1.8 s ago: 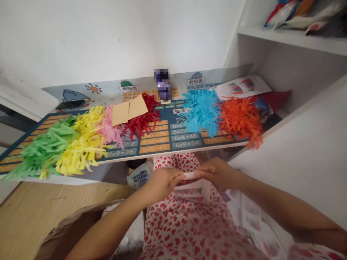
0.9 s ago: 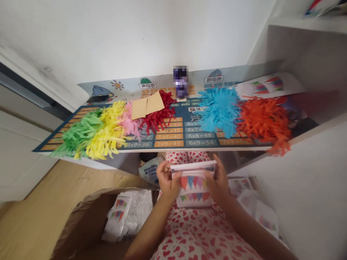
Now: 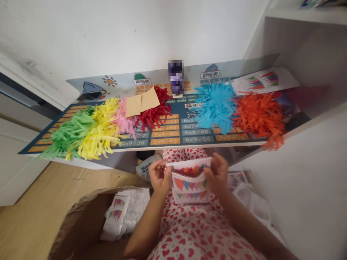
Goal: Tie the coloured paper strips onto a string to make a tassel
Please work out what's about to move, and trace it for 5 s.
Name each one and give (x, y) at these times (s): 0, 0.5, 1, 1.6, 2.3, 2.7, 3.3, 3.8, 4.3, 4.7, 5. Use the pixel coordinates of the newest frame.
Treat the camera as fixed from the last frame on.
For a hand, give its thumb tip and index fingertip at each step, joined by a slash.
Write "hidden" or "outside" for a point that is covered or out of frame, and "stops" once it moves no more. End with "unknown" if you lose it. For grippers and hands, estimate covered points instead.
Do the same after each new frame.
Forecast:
white packet with colourful tassel print: (190, 182) (191, 184) (192, 187) (188, 189) (187, 193) (190, 190) (192, 192) (192, 191) (192, 187) (197, 187) (200, 188)
left hand: (168, 167)/(164, 161) (175, 169)/(176, 166) (180, 171)/(181, 171) (182, 172)/(185, 171) (184, 175)/(188, 176) (187, 174)/(186, 171) (184, 169)/(184, 169) (189, 173)/(192, 169) (186, 173)/(190, 173) (193, 177)/(203, 171) (190, 175)/(207, 165)
right hand: (206, 167)/(212, 155) (208, 168)/(205, 163) (204, 168)/(204, 169) (197, 171)/(194, 169) (196, 176)/(192, 176) (193, 172)/(189, 169) (193, 168)/(191, 170) (196, 172)/(189, 170) (199, 177)/(201, 166) (202, 175)/(198, 164) (204, 176)/(197, 166)

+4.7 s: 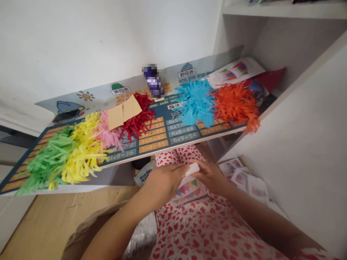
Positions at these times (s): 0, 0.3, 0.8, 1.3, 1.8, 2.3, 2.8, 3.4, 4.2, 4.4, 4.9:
white packet with colourful tassel print: (189, 186) (192, 185) (193, 185) (192, 185) (194, 185) (193, 187) (180, 188) (180, 190) (176, 193) (176, 194) (180, 189)
left hand: (183, 177)/(191, 169) (180, 175)/(194, 162) (177, 178)/(194, 162) (179, 179)/(192, 165) (186, 178)/(189, 165) (189, 179)/(190, 168) (159, 182)/(164, 177) (162, 184)/(167, 178) (164, 187)/(165, 185) (168, 190)/(166, 186) (175, 188)/(177, 180)
right hand: (192, 172)/(187, 162) (193, 173)/(186, 165) (194, 174)/(187, 163) (192, 175)/(185, 163) (195, 174)/(188, 160) (195, 175)/(191, 171) (196, 171)/(192, 169) (186, 174)/(183, 174) (178, 178)/(175, 178) (179, 185)/(175, 179) (187, 184)/(181, 173)

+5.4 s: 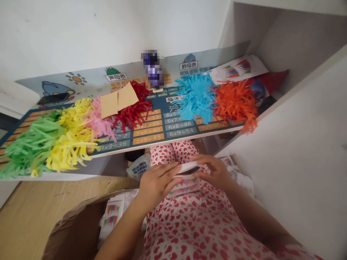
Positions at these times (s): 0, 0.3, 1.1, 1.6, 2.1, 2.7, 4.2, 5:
white packet with colourful tassel print: (184, 181) (187, 182) (194, 182) (195, 181) (179, 177) (173, 168) (173, 171) (174, 165)
tan paper card: (119, 100) (119, 100) (119, 100) (119, 100) (119, 100) (119, 100) (176, 146) (181, 148)
left hand: (180, 179)/(182, 168) (180, 180)/(182, 171) (187, 176)/(192, 166) (186, 178)/(190, 168) (177, 171)/(178, 166) (167, 169)/(170, 165) (169, 167)/(173, 162) (167, 165)/(172, 159)
right hand: (195, 175)/(196, 164) (196, 177)/(195, 169) (195, 172)/(192, 166) (198, 174)/(194, 170) (189, 166)/(187, 163) (158, 127)/(159, 129) unknown

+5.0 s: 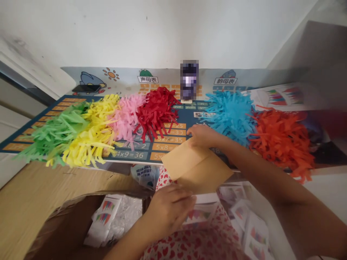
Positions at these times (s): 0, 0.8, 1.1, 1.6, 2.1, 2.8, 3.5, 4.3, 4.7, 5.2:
white packet with colourful tassel print: (200, 211) (206, 226) (212, 231) (208, 229) (209, 228) (209, 231) stops
tan paper card: (196, 168) (196, 184) (192, 187) (199, 191) (193, 190) (196, 193) (196, 194) (192, 191) stops
left hand: (191, 207)/(198, 200) (195, 222)/(203, 216) (200, 228)/(207, 222) (196, 228)/(203, 222) (197, 228)/(204, 221) (198, 232)/(203, 224) (197, 235)/(204, 228) (196, 231)/(202, 226) (196, 234)/(202, 226) (198, 234)/(203, 227)
right hand: (191, 144)/(187, 135) (206, 185)/(201, 179) (198, 188)/(200, 190) (196, 186)/(194, 191) (193, 191)/(196, 196) (192, 192)/(194, 198) (191, 198)/(193, 201) (190, 200)/(188, 195) (195, 207)/(192, 205) (191, 199)/(190, 198)

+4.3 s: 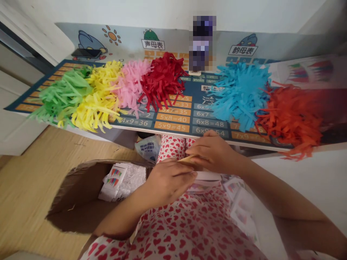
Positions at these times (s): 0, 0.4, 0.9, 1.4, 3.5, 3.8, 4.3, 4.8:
white packet with colourful tassel print: (203, 183) (203, 183) (204, 183) (204, 182) (196, 163) (197, 161) (203, 159) (204, 161)
tan paper card: (191, 162) (190, 163) (189, 163) (189, 163) (193, 145) (195, 143) (199, 146) (202, 147)
left hand: (192, 181)/(199, 178) (192, 182)/(199, 178) (194, 183)/(199, 179) (193, 183)/(199, 178) (180, 172)/(189, 167) (186, 169)/(193, 164) (190, 172)/(197, 169) (193, 174)/(201, 171)
right hand: (190, 158)/(188, 155) (194, 163)/(191, 162) (190, 158)/(189, 158) (192, 159)/(194, 160) unknown

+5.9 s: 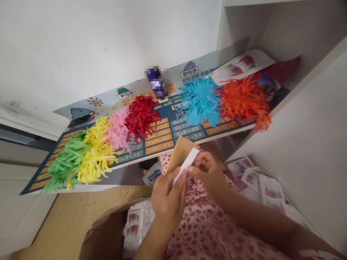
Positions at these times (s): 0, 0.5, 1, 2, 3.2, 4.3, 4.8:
white packet with colourful tassel print: (187, 164) (187, 166) (192, 173) (317, 202) hidden hidden hidden
tan paper card: (181, 153) (181, 154) (185, 154) (206, 176) (177, 188) (182, 196) (182, 198)
left hand: (182, 179)/(185, 173) (182, 179)/(185, 173) (182, 183)/(185, 174) (191, 179)/(193, 176) (164, 185)/(163, 187) (167, 187)/(170, 187) (168, 188)/(169, 188)
right hand: (188, 167)/(197, 163) (189, 164)/(201, 152) (199, 170)/(196, 155) (328, 173)/(332, 177) (175, 172)/(174, 176) (179, 175)/(180, 179) (180, 176)/(181, 181)

